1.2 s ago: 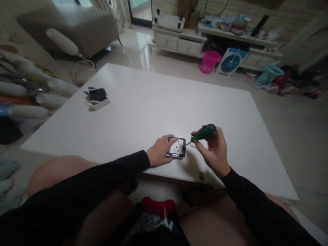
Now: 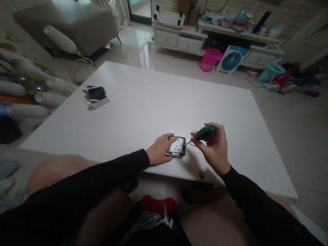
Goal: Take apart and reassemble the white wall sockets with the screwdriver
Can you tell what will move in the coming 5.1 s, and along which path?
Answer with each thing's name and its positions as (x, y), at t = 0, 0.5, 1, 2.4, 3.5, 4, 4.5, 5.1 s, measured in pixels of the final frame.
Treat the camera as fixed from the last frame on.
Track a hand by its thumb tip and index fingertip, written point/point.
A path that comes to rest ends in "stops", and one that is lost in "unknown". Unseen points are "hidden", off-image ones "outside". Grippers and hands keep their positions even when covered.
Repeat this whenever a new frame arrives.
right hand: (192, 140)/(205, 127) (191, 141)/(204, 128) (193, 140)/(203, 127) (190, 141)/(197, 130) (190, 141)/(196, 130) (190, 141)/(197, 130) (190, 141)/(198, 130) (190, 140)/(200, 129)

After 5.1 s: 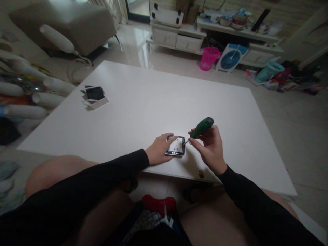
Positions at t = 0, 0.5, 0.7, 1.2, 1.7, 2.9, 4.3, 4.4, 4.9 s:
green-handled screwdriver: (200, 129) (203, 132) (203, 133) (207, 140) (207, 140) (207, 136) (188, 145) (187, 145) (183, 146)
right hand: (189, 140)/(199, 129) (190, 139)/(201, 128) (190, 139)/(203, 128) (192, 138)/(203, 126) (190, 138)/(194, 135) (190, 137)/(195, 130) (187, 147)/(184, 146) stops

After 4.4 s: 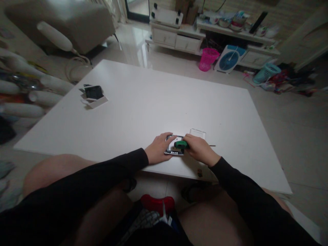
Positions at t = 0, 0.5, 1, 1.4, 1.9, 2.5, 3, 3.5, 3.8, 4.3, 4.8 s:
green-handled screwdriver: (186, 144) (182, 145) (183, 146) (184, 144) (182, 144) (181, 148) (201, 126) (207, 125) (203, 126) (201, 124) (202, 128)
right hand: (186, 147)/(183, 145) (186, 146)/(183, 146) (185, 146)/(182, 146) (186, 148)/(183, 147) (185, 147)/(183, 147) (185, 147)/(183, 147) (194, 127)/(195, 125) (199, 125)/(212, 118) (195, 128)/(209, 119) (197, 130)/(208, 109) (194, 131)/(209, 109)

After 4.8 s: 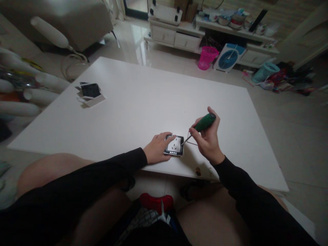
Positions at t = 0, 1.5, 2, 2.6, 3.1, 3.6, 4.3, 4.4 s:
green-handled screwdriver: (200, 126) (194, 121) (197, 112) (195, 110) (200, 115) (197, 114) (187, 131) (187, 132)
white wall socket with dark rim: (174, 145) (174, 144) (174, 133) stops
left hand: (170, 155)/(176, 137) (172, 154)/(177, 136) (172, 143)/(175, 125) stops
right hand: (192, 129)/(207, 107) (193, 124)/(197, 119) (191, 112)/(194, 108) (189, 116)/(198, 107) (190, 114)/(197, 107) (188, 114)/(195, 104) (184, 135)/(183, 135) (184, 135)/(183, 135)

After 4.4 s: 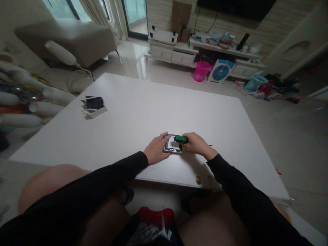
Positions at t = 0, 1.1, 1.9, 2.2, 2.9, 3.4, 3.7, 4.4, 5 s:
green-handled screwdriver: (186, 140) (180, 144) (180, 143) (180, 143) (180, 142) (181, 142) (181, 141) stops

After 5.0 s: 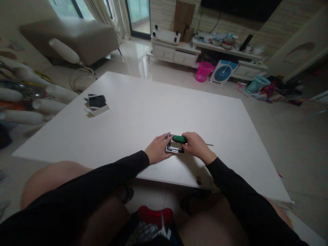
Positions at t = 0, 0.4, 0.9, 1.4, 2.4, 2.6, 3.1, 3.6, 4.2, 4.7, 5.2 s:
green-handled screwdriver: (184, 139) (185, 140) (187, 137) (188, 134) (195, 126) (196, 125) (196, 123) (189, 127) (186, 129) stops
small metal screw: hidden hidden hidden (168, 134) (159, 132) stops
left hand: (173, 154)/(175, 137) (173, 154)/(175, 137) (173, 146)/(174, 142) (167, 137)/(168, 137) (159, 134)/(161, 133) (166, 144)/(168, 138) (170, 153)/(173, 135) (174, 157)/(176, 138) stops
right hand: (185, 143)/(183, 143) (184, 143)/(183, 143) (179, 141)/(178, 141) (179, 137)/(180, 135) (189, 127)/(192, 124) (191, 126)/(194, 123) (192, 124)/(196, 121) (185, 129)/(190, 124) (182, 134)/(186, 123) (180, 138)/(186, 123) (179, 135)/(184, 124)

